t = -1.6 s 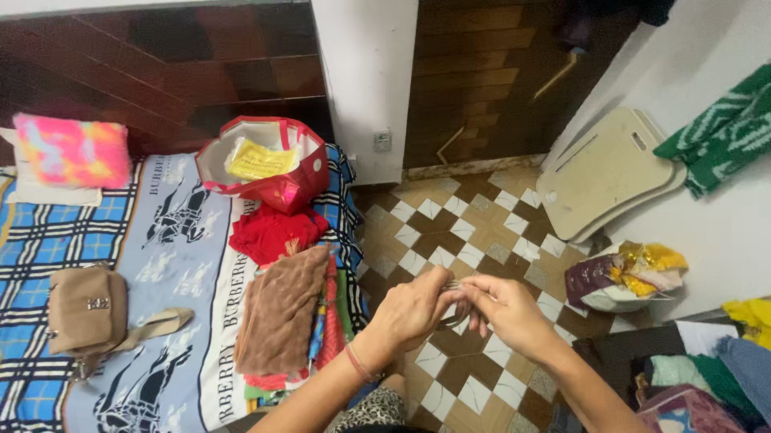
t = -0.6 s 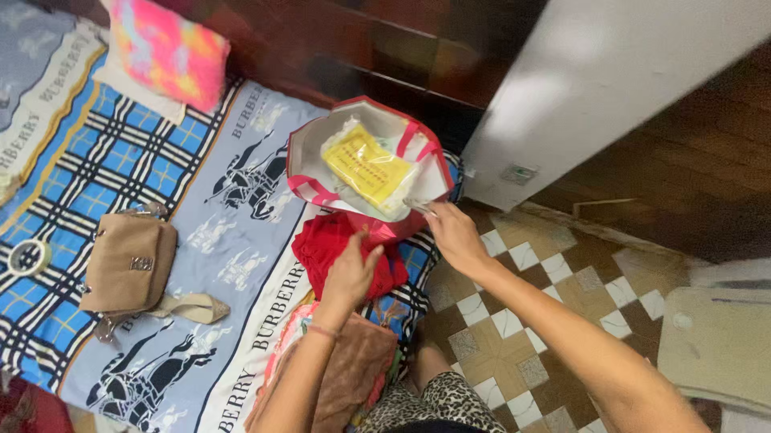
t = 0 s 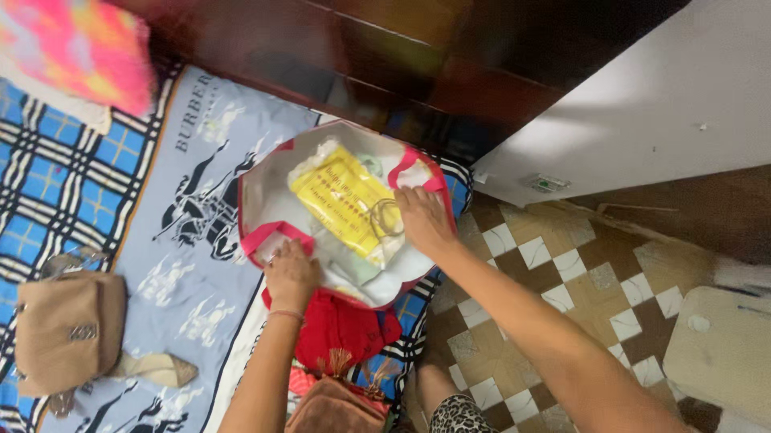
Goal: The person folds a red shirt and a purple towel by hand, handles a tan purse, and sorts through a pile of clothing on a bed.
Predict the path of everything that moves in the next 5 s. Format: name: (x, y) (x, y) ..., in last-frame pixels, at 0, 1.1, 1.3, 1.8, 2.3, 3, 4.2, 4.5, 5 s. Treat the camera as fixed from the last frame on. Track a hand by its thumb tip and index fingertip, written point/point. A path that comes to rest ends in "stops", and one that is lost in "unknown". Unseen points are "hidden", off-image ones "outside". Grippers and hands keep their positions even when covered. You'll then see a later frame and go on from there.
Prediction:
coiled grey cable: (387, 218) (429, 178) (429, 178) (429, 178) hidden hidden hidden hidden hidden
red shopping bag with pink handles: (346, 214) (411, 169) (410, 167) (400, 162) stops
red buttoned shirt: (341, 328) (341, 328) (341, 328) (341, 328) (313, 271) outside outside outside outside
left hand: (316, 261)/(296, 243) (421, 126)/(417, 127) (439, 141)/(430, 140) (361, 226)/(340, 194) (271, 329)/(264, 309) outside/(391, 421) outside/(277, 422) outside/(260, 420) outside/(272, 414)
right hand: (408, 212)/(401, 194) (457, 106)/(466, 114) (443, 133)/(445, 112) (377, 298)/(391, 260) (328, 271)/(338, 250) outside outside outside outside

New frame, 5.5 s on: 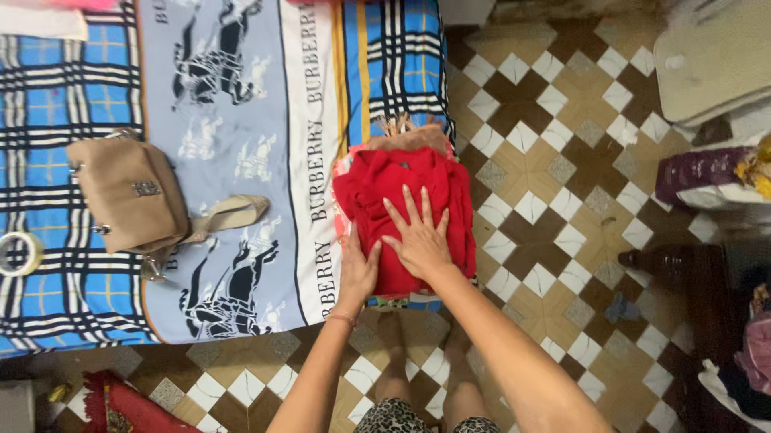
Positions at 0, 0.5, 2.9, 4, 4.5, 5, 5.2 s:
tan purse with strap: (129, 192) (129, 192) hidden outside outside outside outside
left hand: (378, 244)/(352, 224) (317, 269)/(290, 258) unknown
right hand: (385, 241)/(387, 200) (388, 269)/(395, 207) outside/(603, 374) outside outside (378, 9)/outside (392, 18)/outside

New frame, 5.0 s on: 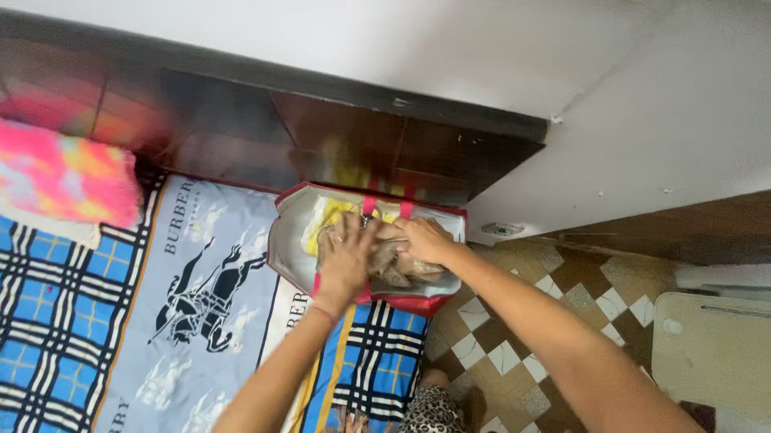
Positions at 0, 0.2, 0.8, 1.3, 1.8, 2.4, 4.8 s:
tan purse with strap: (385, 250) (397, 241) (411, 222) (432, 231) stops
left hand: (366, 250)/(377, 216) (385, 262)/(386, 229) (390, 251)/(375, 217) (659, 386)/(665, 334) outside outside outside
right hand: (403, 248)/(403, 230) (417, 252)/(414, 217) (458, 279)/(459, 243) outside outside outside unknown

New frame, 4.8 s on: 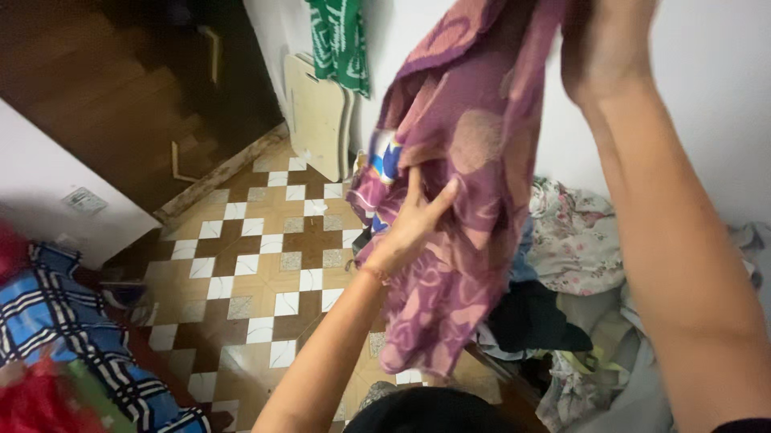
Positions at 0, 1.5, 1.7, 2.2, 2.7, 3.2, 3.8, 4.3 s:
purple heart-patterned towel: (458, 180) (373, 327) (370, 351) (347, 346) (317, 328) (312, 304) (299, 294) (325, 332)

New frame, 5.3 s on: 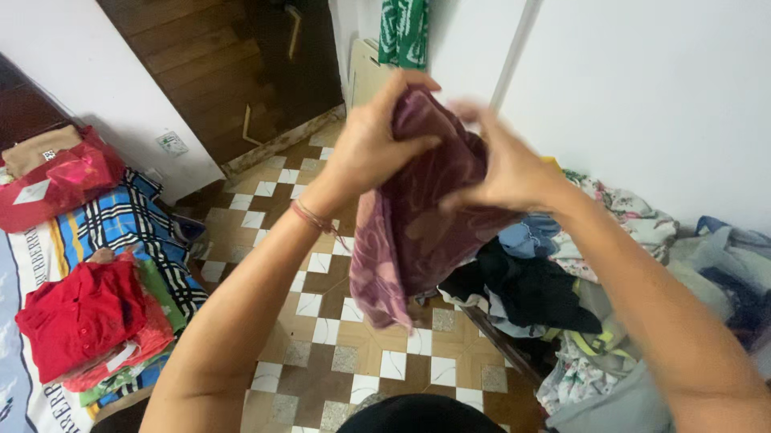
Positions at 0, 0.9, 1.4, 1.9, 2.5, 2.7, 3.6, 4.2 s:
purple heart-patterned towel: (422, 210) (399, 171) (400, 228) (415, 245) (429, 261) (420, 283) (325, 326) (192, 347)
left hand: (436, 140)/(431, 83) (330, 150)/(348, 154) (358, 202)/(353, 189) (387, 235)/(386, 171) (419, 247)/(412, 212) (418, 245)/(423, 201) (242, 333)/(307, 308) (70, 328)/(150, 313)
right hand: (448, 196)/(455, 120) (499, 187)/(483, 173) (475, 190)/(462, 184) (479, 245)/(466, 185) (474, 274)/(455, 215) (453, 277)/(442, 242) (327, 306)/(311, 285) (209, 363)/(212, 337)

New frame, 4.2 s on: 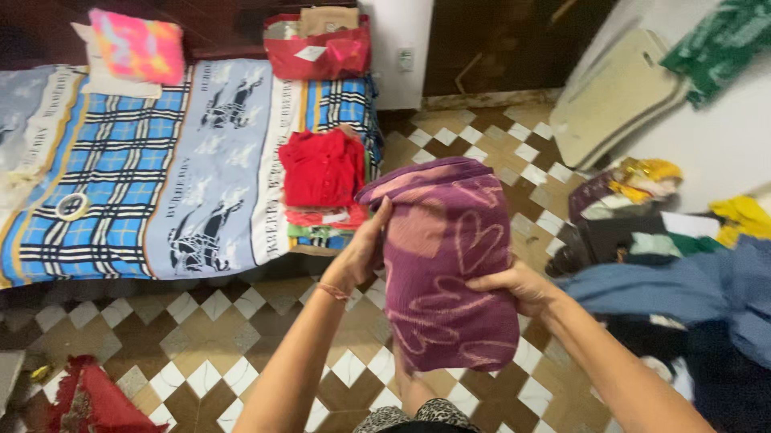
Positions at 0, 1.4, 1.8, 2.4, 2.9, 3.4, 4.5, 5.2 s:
purple heart-patterned towel: (446, 262) (253, 193) (245, 187) stops
blue garment: (687, 289) (687, 289) (687, 289) (687, 289) (687, 289) (687, 289) (673, 270) (703, 265)
mustard yellow cloth: outside outside outside outside outside outside outside (630, 267)
left hand: (387, 199)/(418, 214) (267, 188)/(260, 185) (334, 201)/(330, 187) (533, 226)/(529, 201) (612, 218)/(607, 206) (688, 223)/(680, 213) (668, 220)/(657, 215) (668, 236)/(674, 239)
right hand: (474, 286)/(460, 261) (323, 175)/(317, 176) (432, 209)/(412, 201) (625, 310)/(595, 283) (696, 309)/(675, 302) (762, 322)/(747, 317) (731, 292)/(727, 300) (710, 298)/(707, 292)

